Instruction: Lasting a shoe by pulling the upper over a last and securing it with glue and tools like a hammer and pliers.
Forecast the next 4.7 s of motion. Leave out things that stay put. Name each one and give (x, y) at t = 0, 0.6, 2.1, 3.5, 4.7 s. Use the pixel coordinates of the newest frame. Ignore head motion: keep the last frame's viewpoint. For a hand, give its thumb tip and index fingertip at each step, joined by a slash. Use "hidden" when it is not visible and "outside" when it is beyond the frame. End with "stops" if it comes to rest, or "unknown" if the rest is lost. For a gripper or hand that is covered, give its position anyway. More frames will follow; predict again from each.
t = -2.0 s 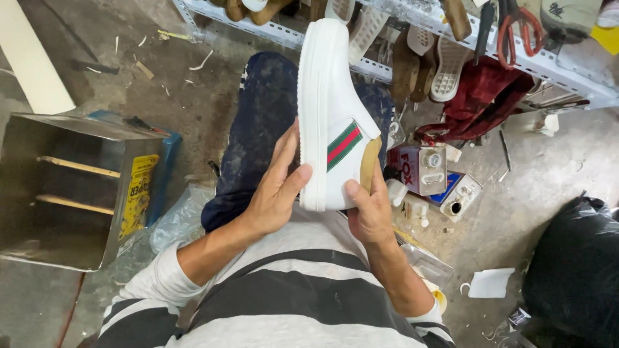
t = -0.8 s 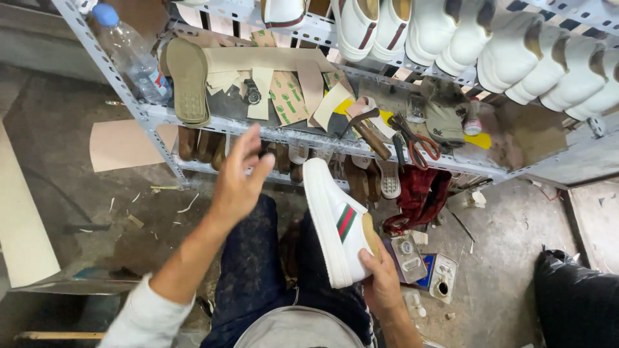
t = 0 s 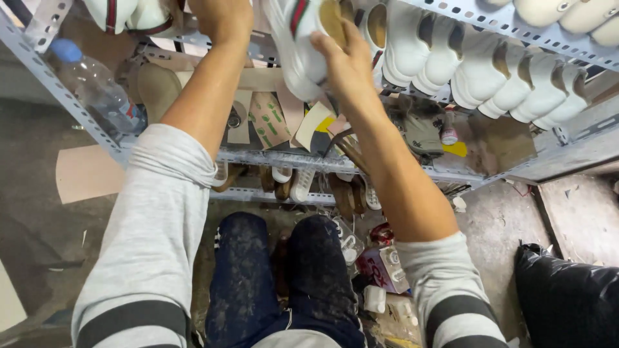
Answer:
white slip-on shoe with green-red stripe: (305, 41) (278, 41) hidden hidden hidden
white slip-on shoe with green-red stripe: hidden hidden (297, 248) (284, 275) (293, 282)
cobbler's hammer with wooden handle: (348, 147) (348, 147) (356, 145) (336, 290) (352, 285)
right hand: (318, 36)/(330, 15) (363, 30)/(378, 32) (358, 155)/(361, 149) (313, 291)/(314, 279) (345, 287)/(347, 311)

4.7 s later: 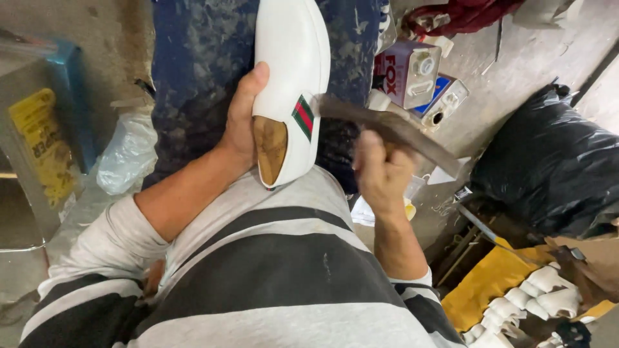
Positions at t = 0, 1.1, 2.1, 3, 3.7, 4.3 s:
white slip-on shoe with green-red stripe: (290, 92) (282, 88) (279, 81) (281, 81) (286, 99) (308, 95)
cobbler's hammer with wooden handle: (387, 130) (359, 151) (364, 131) (402, 29) outside outside
left hand: (259, 67)/(301, 67) (251, 63)/(295, 65) (251, 64)/(294, 64) (249, 65)/(294, 63) (266, 121)/(256, 18) (320, 144)/outside
right hand: (376, 131)/(364, 159) (324, 132)/(333, 109) (327, 114)/(334, 93) (397, 21)/(379, 34) outside (348, 206)/(385, 65)

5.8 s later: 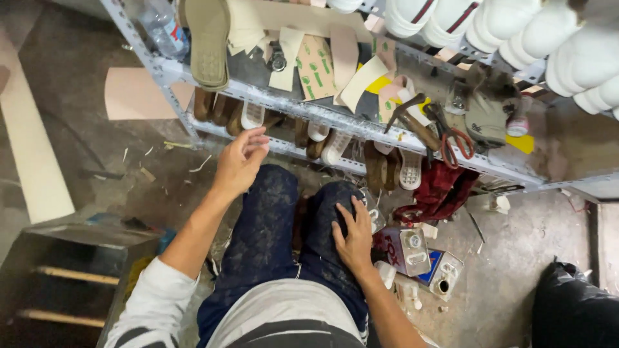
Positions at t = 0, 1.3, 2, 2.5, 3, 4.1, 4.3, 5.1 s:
white rubber sole: (252, 115) (127, 227) (92, 284) (60, 278) (76, 291) stops
soleless white striped shoe upper on a last: hidden hidden hidden outside outside (209, 197) (218, 224) (241, 230)
left hand: (264, 148)/(262, 128) (98, 258)/(131, 234) (99, 312)/(73, 307) (104, 265)/(70, 263) (189, 247)/(176, 229) (196, 191)/(219, 169) (208, 218)/(229, 204) (239, 238)/(252, 211)
right hand: (336, 221)/(339, 202) (345, 216)/(349, 205) (351, 196)/(347, 186) outside outside (290, 142)/(307, 98) outside unknown

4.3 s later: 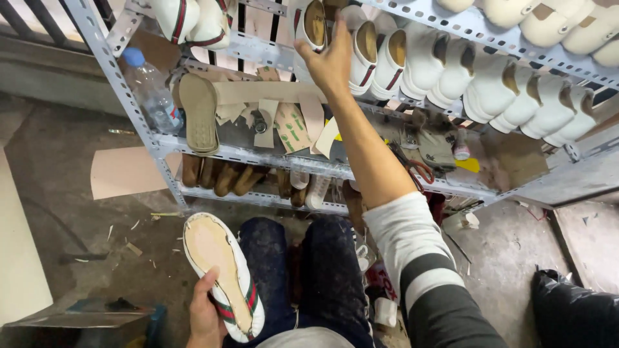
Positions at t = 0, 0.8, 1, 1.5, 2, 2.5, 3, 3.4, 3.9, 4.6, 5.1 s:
soleless white striped shoe upper on a last: (222, 276) (248, 274) (276, 271) (308, 276) (309, 272) (313, 250) (295, 255) (297, 250) (305, 236) (340, 243) (341, 253)
black-handled pincer pliers: hidden hidden (399, 160) (399, 160) (399, 160) (399, 160) (398, 157) (397, 154) (439, 136) (501, 255) (392, 305)
red-handled scissors: (419, 170) (419, 170) (419, 170) (419, 170) (407, 165) (432, 171) (427, 167) (423, 164) (418, 161) (418, 161) hidden
left hand: (213, 270)/(230, 256) (248, 281)/(255, 255) (283, 289)/(279, 256) (315, 282)/(312, 261) (314, 269)/(302, 253) (309, 243)/(313, 230) (292, 248)/(295, 236) (296, 246)/(292, 231) (311, 245)/(298, 223) (349, 253)/(327, 227) (348, 269)/(332, 244)

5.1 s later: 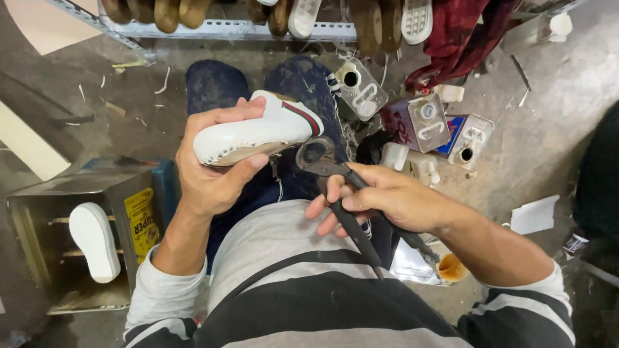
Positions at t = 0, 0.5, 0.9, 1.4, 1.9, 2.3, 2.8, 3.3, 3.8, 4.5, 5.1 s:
soleless white striped shoe upper on a last: (257, 130) (263, 132) (265, 132) (261, 125) (272, 128) (276, 129) (263, 131) (282, 130) (309, 141) (316, 146) (281, 126)
black-handled pincer pliers: (348, 191) (349, 191) (353, 185) (344, 169) (358, 184) (366, 179) (334, 161) (369, 182) (395, 205) (405, 207) (348, 182)
left hand: (269, 156)/(239, 118) (277, 162)/(251, 126) (276, 159)/(251, 123) (272, 145)/(246, 103) (285, 155)/(262, 115) (292, 156)/(268, 117) (277, 147)/(245, 108) (301, 151)/(277, 105) (330, 172)/(312, 124) (338, 180)/(321, 135) (299, 149)/(283, 101)
right hand: (343, 207)/(327, 202) (345, 204)/(331, 204) (341, 191)/(342, 203) (348, 194)/(330, 194) (355, 201)/(346, 200) (369, 193)/(348, 197) (340, 186)/(342, 186) (365, 200)/(360, 200) (392, 222)/(372, 222) (403, 223)/(377, 232) (360, 207)/(358, 210)

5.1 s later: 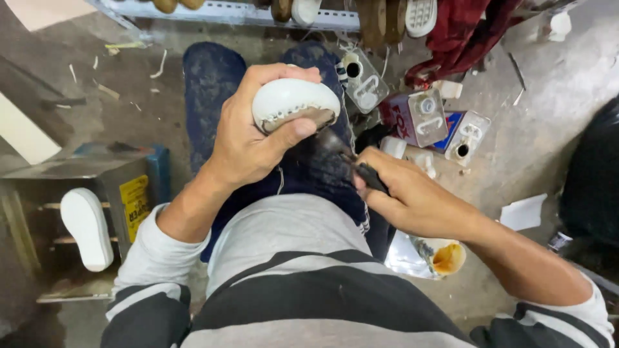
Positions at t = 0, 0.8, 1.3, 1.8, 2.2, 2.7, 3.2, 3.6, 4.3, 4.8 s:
soleless white striped shoe upper on a last: (295, 104) (265, 129) (268, 119) (271, 119) (275, 118) (270, 115) (267, 113) (268, 115) (262, 121) (261, 116)
black-handled pincer pliers: (356, 166) outside outside outside outside outside outside outside outside hidden
red-handled scissors: hidden outside outside outside (336, 114) (334, 102) (339, 86) (363, 52) (340, 101) (340, 90)
left hand: (311, 128)/(297, 79) (268, 93)/(274, 82) (276, 89)/(282, 74) (277, 91)/(286, 75) (282, 99)/(287, 77) (280, 98)/(287, 77) (278, 98)/(287, 77) (280, 100)/(287, 76) (271, 97)/(279, 83) (271, 96)/(278, 79)
right hand: (365, 194)/(363, 196) outside unknown

